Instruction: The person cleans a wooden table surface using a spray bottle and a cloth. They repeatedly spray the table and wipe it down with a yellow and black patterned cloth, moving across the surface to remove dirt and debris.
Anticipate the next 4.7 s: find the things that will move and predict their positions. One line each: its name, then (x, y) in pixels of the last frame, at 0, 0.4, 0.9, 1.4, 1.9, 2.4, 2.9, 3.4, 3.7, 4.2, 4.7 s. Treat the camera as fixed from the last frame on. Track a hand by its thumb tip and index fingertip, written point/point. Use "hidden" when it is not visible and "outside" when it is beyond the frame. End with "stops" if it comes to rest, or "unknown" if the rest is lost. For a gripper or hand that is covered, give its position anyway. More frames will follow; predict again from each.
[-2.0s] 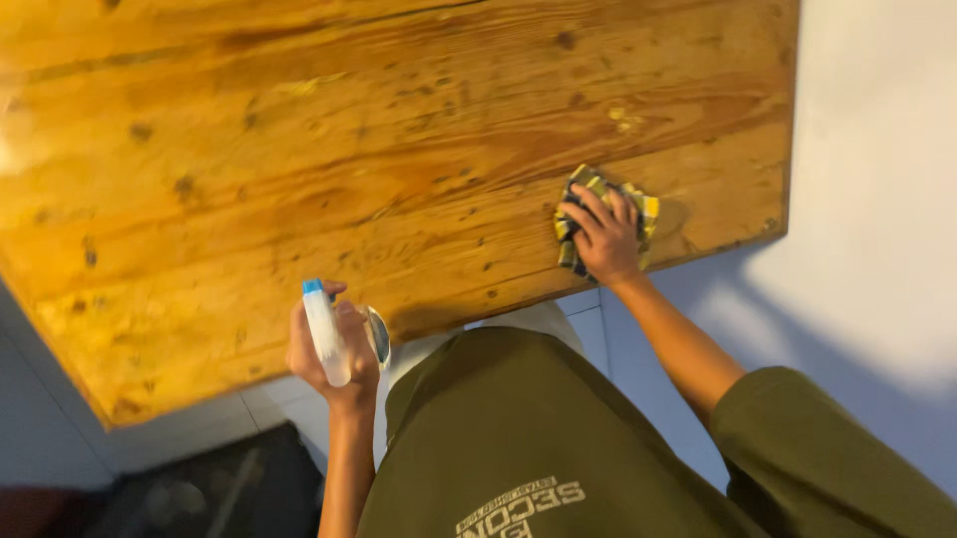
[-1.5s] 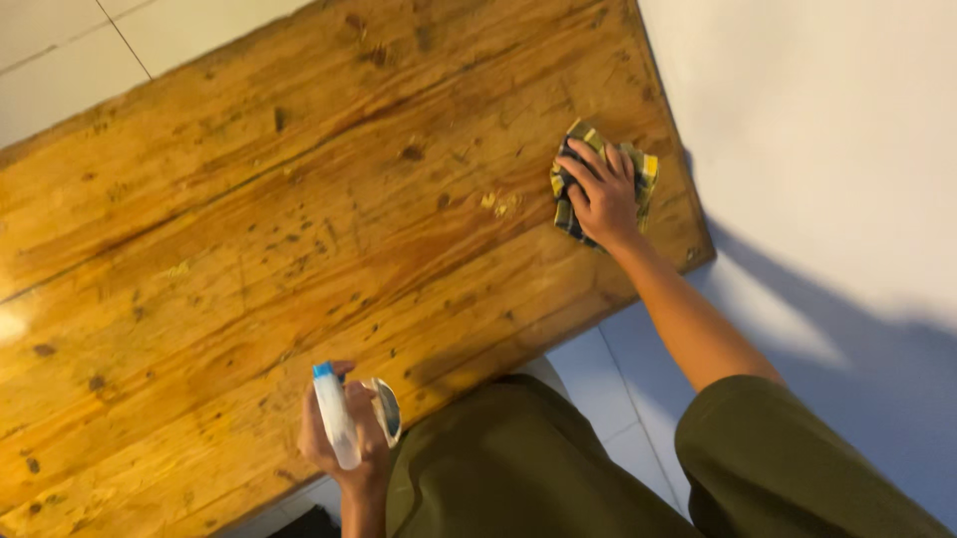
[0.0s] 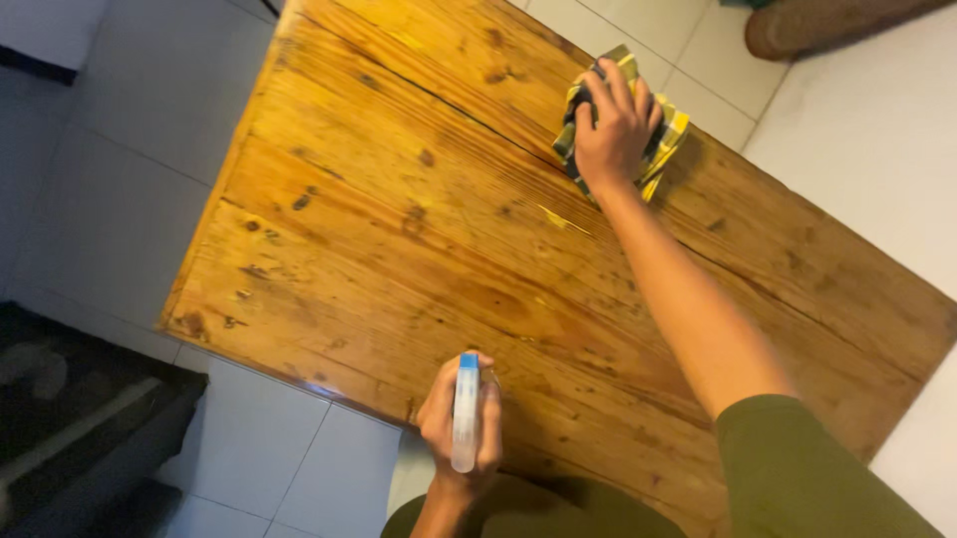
yellow and black plaid cloth: (621, 127) (322, 250) (347, 140) (265, 336) (585, 441) (794, 521) (817, 436) (830, 366) (752, 354) (658, 296) (363, 199)
clear spray bottle with blue nozzle: (465, 414) (296, 434) (236, 476) (258, 524) outside outside outside (696, 532) (651, 520) (462, 490) (250, 514)
left hand: (484, 385)/(479, 363) (308, 400)/(301, 383) (245, 444)/(238, 426) (266, 491)/(261, 475) (503, 518)/(498, 494) outside/(738, 530) outside/(752, 522) (709, 517)/(713, 500) (670, 499)/(669, 485) (482, 468)/(478, 448) (264, 477)/(256, 460)
right hand: (582, 100)/(586, 73) (284, 275)/(259, 251) (303, 127)/(292, 93) (242, 376)/(199, 364) (547, 458)/(538, 431) (766, 504)/(779, 483) (790, 408)/(820, 391) (823, 341)/(852, 326) (713, 326)/(764, 311) (633, 266)/(666, 240) (328, 202)/(315, 151)

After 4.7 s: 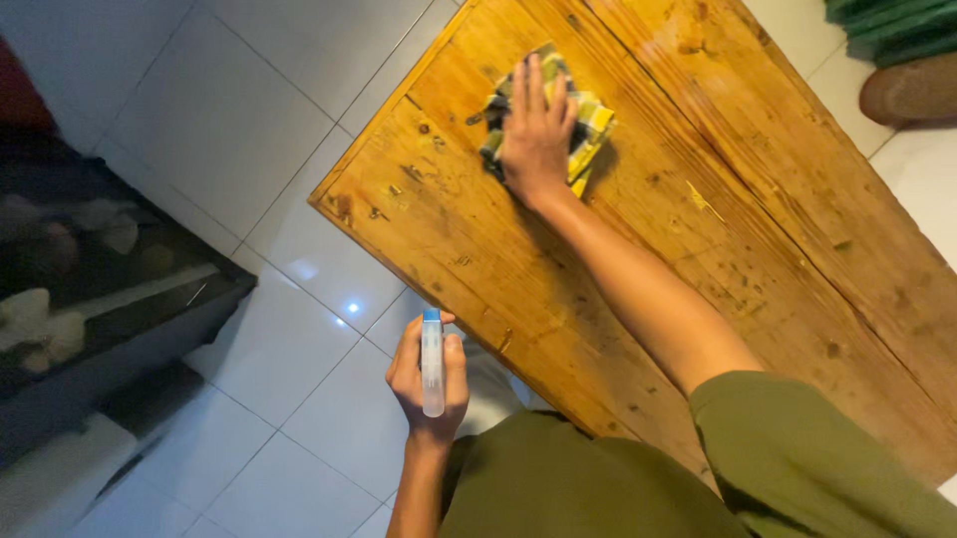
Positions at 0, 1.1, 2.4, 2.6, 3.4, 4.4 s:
yellow and black plaid cloth: (546, 123) (764, 505) (910, 408) (898, 406) (679, 237) (554, 218)
clear spray bottle with blue nozzle: (434, 363) (783, 496) (890, 537) outside (573, 427) (461, 275)
left hand: (449, 336)/(445, 320) (811, 481)/(817, 468) (919, 537)/(896, 463) outside/(893, 476) (616, 443)/(559, 344) (505, 252)/(473, 219)
right hand: (510, 118)/(523, 64) (736, 489)/(752, 468) (905, 382)/(924, 367) (896, 378)/(915, 361) (645, 232)/(642, 197) (521, 228)/(504, 195)

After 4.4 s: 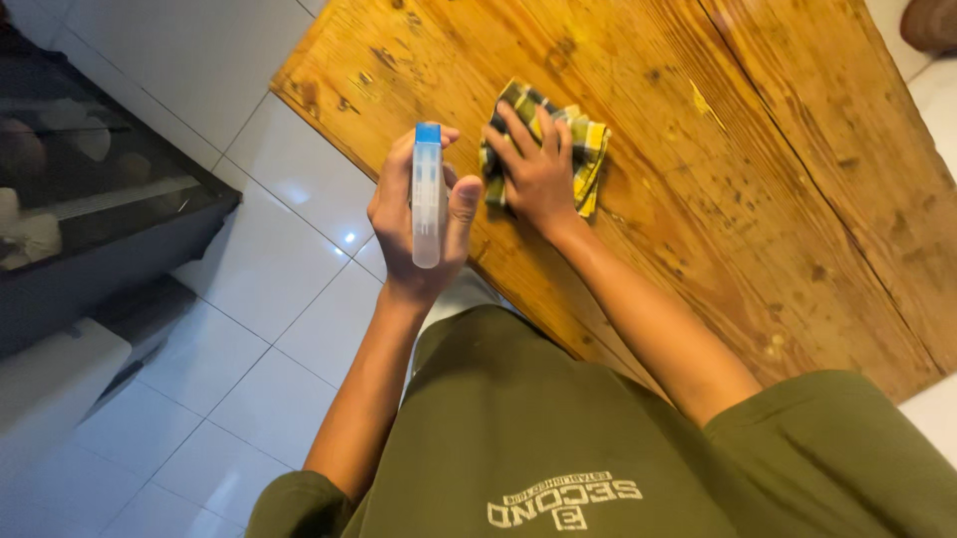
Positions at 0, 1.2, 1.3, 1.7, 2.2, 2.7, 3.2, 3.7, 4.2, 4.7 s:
yellow and black plaid cloth: (544, 152) (903, 447) (900, 434) (798, 373) (763, 239) (770, 296) (608, 244) (759, 374) (839, 440) (806, 432)
clear spray bottle with blue nozzle: (428, 197) outside outside (933, 434) (679, 282) (547, 158) (586, 201) (802, 386) (956, 489) outside
left hand: (476, 172)/(440, 135) outside outside outside (719, 284)/(717, 207) (590, 166)/(574, 88) (633, 229)/(580, 106) (829, 416)/(866, 315) outside outside
right hand: (509, 163)/(490, 125) (908, 430)/(937, 419) (911, 409)/(941, 403) (772, 360)/(782, 336) (750, 209)/(776, 182) (778, 265)/(803, 244) (562, 236)/(569, 212) (739, 354)/(749, 330) (819, 427)/(833, 405) (776, 411)/(793, 394)

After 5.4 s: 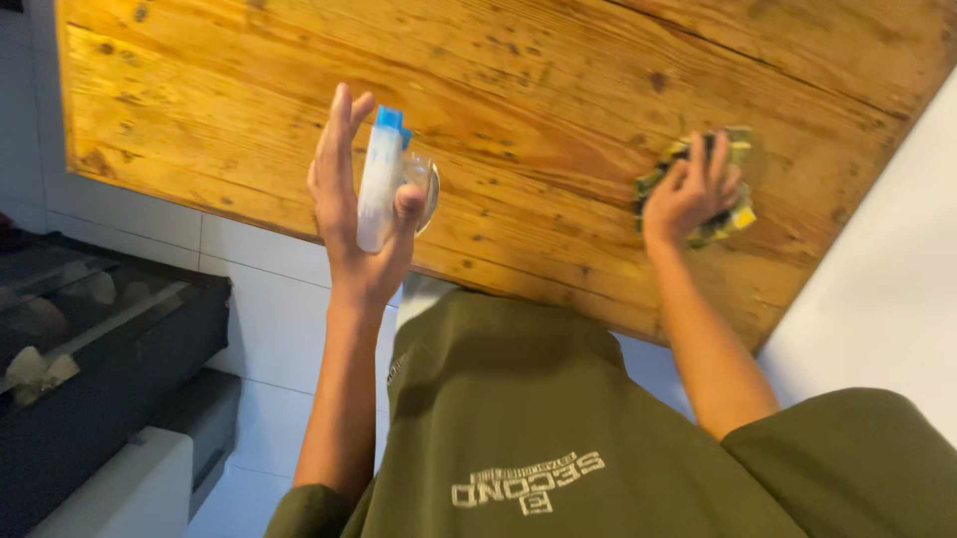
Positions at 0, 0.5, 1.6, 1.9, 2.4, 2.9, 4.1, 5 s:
yellow and black plaid cloth: (695, 187) (441, 155) (630, 232) (615, 228) (797, 247) (653, 223) (395, 135) (442, 133)
clear spray bottle with blue nozzle: (384, 181) (9, 167) (335, 124) (583, 154) (768, 167) (739, 180) (196, 54) (247, 82)
left hand: (421, 189)/(337, 104) (40, 162)/outside (390, 147)/(315, 30) (631, 183)/(601, 70) (815, 183)/(791, 105) (787, 195)/(750, 119) (262, 99)/outside (292, 104)/(258, 26)
right hand: (676, 164)/(687, 135) (424, 158)/(391, 144) (614, 227)/(609, 193) (591, 224)/(588, 192) (793, 228)/(810, 204) (623, 224)/(610, 206) (361, 168)/(336, 126) (418, 161)/(379, 133)

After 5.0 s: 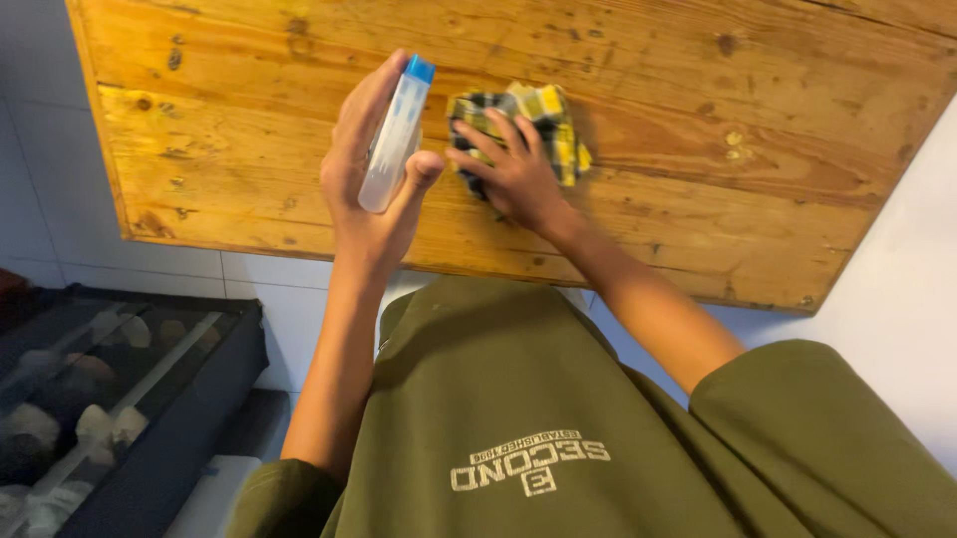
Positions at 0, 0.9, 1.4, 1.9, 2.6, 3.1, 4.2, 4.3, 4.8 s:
yellow and black plaid cloth: (517, 146) (737, 196) (783, 192) (733, 168) (580, 139) (575, 143) (863, 163) (879, 150) (885, 113)
clear spray bottle with blue nozzle: (395, 134) (834, 166) (795, 157) (496, 141) (366, 119) (403, 132) (912, 161) (914, 159) outside
left hand: (446, 153)/(398, 75) (871, 232)/(859, 112) (819, 234)/(788, 74) (546, 220)/(397, 76) (405, 153)/(352, 50) (444, 134)/(397, 68) (933, 236)/(953, 87) (943, 228)/(949, 91) outside
right hand: (492, 177)/(455, 155) (697, 189)/(705, 161) (754, 175)/(762, 144) (718, 159)/(725, 115) (561, 137)/(552, 94) (561, 144)/(541, 104) (840, 153)/(859, 113) (850, 140)/(883, 100) (866, 110)/(878, 60)

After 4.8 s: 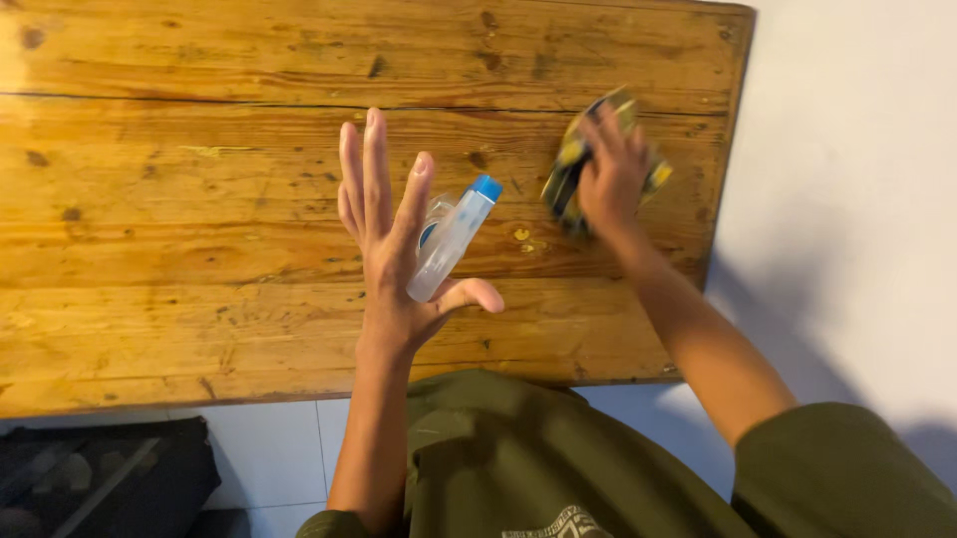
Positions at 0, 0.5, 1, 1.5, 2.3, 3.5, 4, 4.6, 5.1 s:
yellow and black plaid cloth: (606, 161) (411, 228) (191, 238) (103, 141) (215, 250) (621, 182) (568, 136) (347, 98) (186, 253)
clear spray bottle with blue nozzle: (452, 238) (68, 293) outside outside outside (571, 217) (364, 179) outside outside
left hand: (508, 301)/(425, 159) (163, 323)/outside outside outside outside (602, 284)/(564, 158) (399, 259)/(348, 104) outside outside
right hand: (593, 160)/(577, 120) (407, 234)/(365, 224) (186, 249)/(131, 237) (74, 123)/(16, 92) (236, 276)/(168, 264) (598, 186)/(601, 150) (541, 134)/(539, 95) (324, 97)/(293, 59) (195, 264)/(143, 262)

